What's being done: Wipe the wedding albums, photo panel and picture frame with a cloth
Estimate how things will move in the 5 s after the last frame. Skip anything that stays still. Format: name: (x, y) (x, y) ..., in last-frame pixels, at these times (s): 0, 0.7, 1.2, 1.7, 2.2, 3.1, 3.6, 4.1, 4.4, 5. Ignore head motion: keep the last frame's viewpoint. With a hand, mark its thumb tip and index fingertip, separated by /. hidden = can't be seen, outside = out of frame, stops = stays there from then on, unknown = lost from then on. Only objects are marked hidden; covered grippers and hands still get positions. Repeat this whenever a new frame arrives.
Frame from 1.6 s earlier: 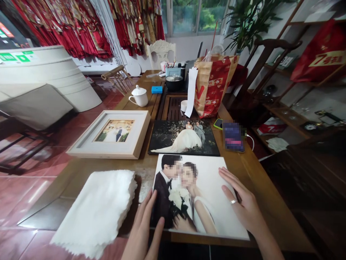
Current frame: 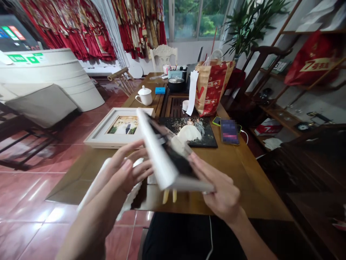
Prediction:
white wedding photo panel with stand: (172, 153) (216, 170) (197, 179) (195, 177) (195, 175) stops
white scalloped cloth: (116, 184) (116, 184) (116, 184) (116, 184) (116, 184) (116, 184) (116, 184) (135, 174) (168, 166) (170, 192)
right hand: (203, 180)/(193, 165) (260, 199)/(258, 176) (243, 200)/(240, 188) (240, 199)/(238, 188) (232, 211)/(234, 188) (230, 208)/(232, 193) (218, 173)/(215, 161) (215, 173)/(211, 160) stops

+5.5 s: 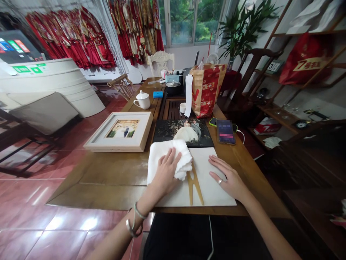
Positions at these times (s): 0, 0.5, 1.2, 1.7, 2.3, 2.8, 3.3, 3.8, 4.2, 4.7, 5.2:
white scalloped cloth: (169, 162) (173, 179) (173, 191) (172, 166) (174, 161) (180, 208) (175, 160) (188, 180) (200, 175) (205, 185) (195, 186)
left hand: (172, 176)/(181, 154) (179, 192)/(188, 171) (179, 208)/(192, 181) (177, 177)/(184, 161) (182, 171)/(186, 152) (187, 235)/(200, 196) (184, 172)/(188, 151) (201, 203)/(202, 170) (215, 197)/(213, 167) (221, 210)/(217, 175) (207, 211)/(208, 176)
right hand: (211, 173)/(207, 161) (211, 172)/(206, 161) (210, 173)/(207, 161) (211, 173)/(207, 161) (211, 173)/(207, 161) (211, 173)/(207, 161) (211, 172)/(206, 160) (214, 171)/(207, 160) (219, 170)/(210, 158) (219, 171)/(210, 159) (214, 173)/(207, 159)

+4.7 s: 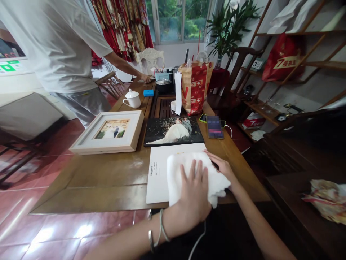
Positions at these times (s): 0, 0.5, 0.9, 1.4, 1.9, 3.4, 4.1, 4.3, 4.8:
white scalloped cloth: (196, 178) (186, 180) (184, 168) (183, 176) (174, 163) (162, 201) (164, 165) (169, 193) (167, 156)
left hand: (211, 200)/(207, 169) (198, 202)/(199, 170) (190, 184)/(193, 159) (194, 196)/(197, 169) (183, 176)/(185, 155) (160, 225)/(177, 186) (167, 178)/(175, 159) (173, 213)/(186, 182) (175, 166)/(176, 147)

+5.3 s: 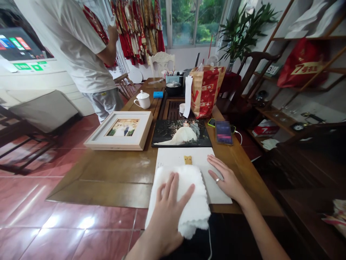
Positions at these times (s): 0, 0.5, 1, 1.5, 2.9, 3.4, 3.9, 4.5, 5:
white scalloped cloth: (178, 199) (172, 158) (179, 191) (175, 160) (179, 209) (177, 163) (199, 202) (210, 212) (192, 161)
left hand: (181, 224)/(193, 186) (180, 167)/(184, 149) (188, 214)/(196, 181) (184, 174)/(186, 153) (181, 241)/(197, 196) (184, 176)/(189, 154) (219, 237)/(215, 191) (229, 257)/(226, 200) (198, 176)/(206, 154)

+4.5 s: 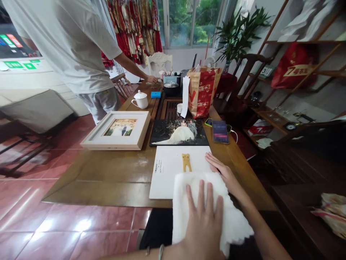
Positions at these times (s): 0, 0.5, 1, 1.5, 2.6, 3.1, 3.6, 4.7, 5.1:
white scalloped cloth: (207, 209) (189, 160) (187, 157) (164, 161) (195, 155) (169, 158) (169, 185) (164, 203) (161, 158)
left hand: (225, 252)/(222, 197) (195, 175)/(203, 153) (191, 170)/(202, 156) (169, 173)/(177, 155) (202, 168)/(204, 152) (175, 169)/(179, 151) (174, 209)/(187, 176) (168, 230)/(182, 190) (169, 170)/(173, 152)
right hand: (210, 167)/(204, 156) (212, 169)/(204, 157) (210, 167)/(203, 160) (209, 167)/(203, 162) (212, 169)/(206, 164) (210, 167)/(204, 162) stops

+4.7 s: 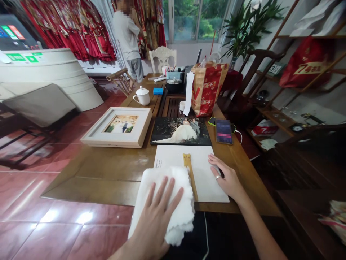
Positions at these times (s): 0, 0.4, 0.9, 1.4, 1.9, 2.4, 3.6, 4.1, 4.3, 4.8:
white scalloped cloth: (164, 203) (162, 156) (158, 198) (160, 157) (168, 184) (181, 177) (176, 196) (181, 170) (181, 191) (189, 156)
left hand: (167, 230)/(183, 191) (170, 169)/(175, 151) (166, 220)/(178, 187) (166, 170)/(173, 151) (170, 207)/(185, 175) (191, 202)/(198, 169) (179, 220)/(195, 186) (190, 189)/(198, 163) (189, 222)/(202, 186) (202, 172)/(201, 151)

